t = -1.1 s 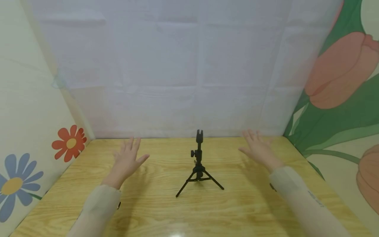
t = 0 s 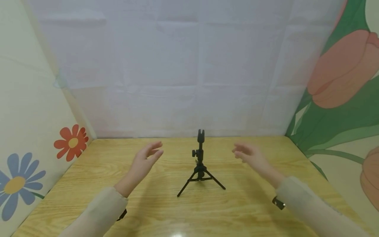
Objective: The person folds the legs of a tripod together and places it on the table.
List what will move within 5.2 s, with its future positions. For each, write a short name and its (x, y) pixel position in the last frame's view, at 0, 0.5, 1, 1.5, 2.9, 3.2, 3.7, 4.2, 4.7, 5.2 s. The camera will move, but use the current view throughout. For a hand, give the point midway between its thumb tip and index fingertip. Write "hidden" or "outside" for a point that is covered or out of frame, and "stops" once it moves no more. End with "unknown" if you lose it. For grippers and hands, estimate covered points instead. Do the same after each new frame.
left hand: (156, 146) (164, 147) (175, 146) (185, 141) (196, 135) stops
right hand: (228, 148) (222, 157) (214, 162) (211, 165) (204, 174) (204, 176) stops

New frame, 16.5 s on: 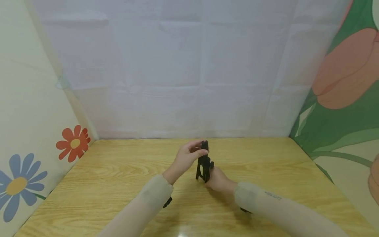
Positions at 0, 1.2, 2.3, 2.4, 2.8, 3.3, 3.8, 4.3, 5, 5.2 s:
small black tripod: (205, 164) (203, 162) (199, 159) (199, 159) (200, 159) (197, 158) (197, 160) (198, 162) (201, 163) (201, 164)
left hand: (201, 145) (201, 145) (194, 144) (194, 144) (192, 143) (188, 143) (180, 152) (178, 160) (179, 167) (179, 167)
right hand: (198, 174) (194, 176) (194, 179) (195, 179) (196, 176) (194, 170) (203, 168) (207, 164) (211, 162) (211, 163)

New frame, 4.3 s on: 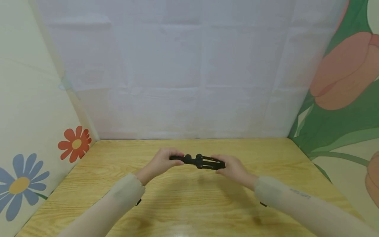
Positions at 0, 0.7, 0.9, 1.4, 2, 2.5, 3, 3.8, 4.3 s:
small black tripod: (198, 161) (201, 163) (201, 164) (202, 166) (201, 167) (201, 166) (200, 165) (200, 167) (201, 169)
left hand: (178, 159) (180, 166) (179, 167) (180, 169) stops

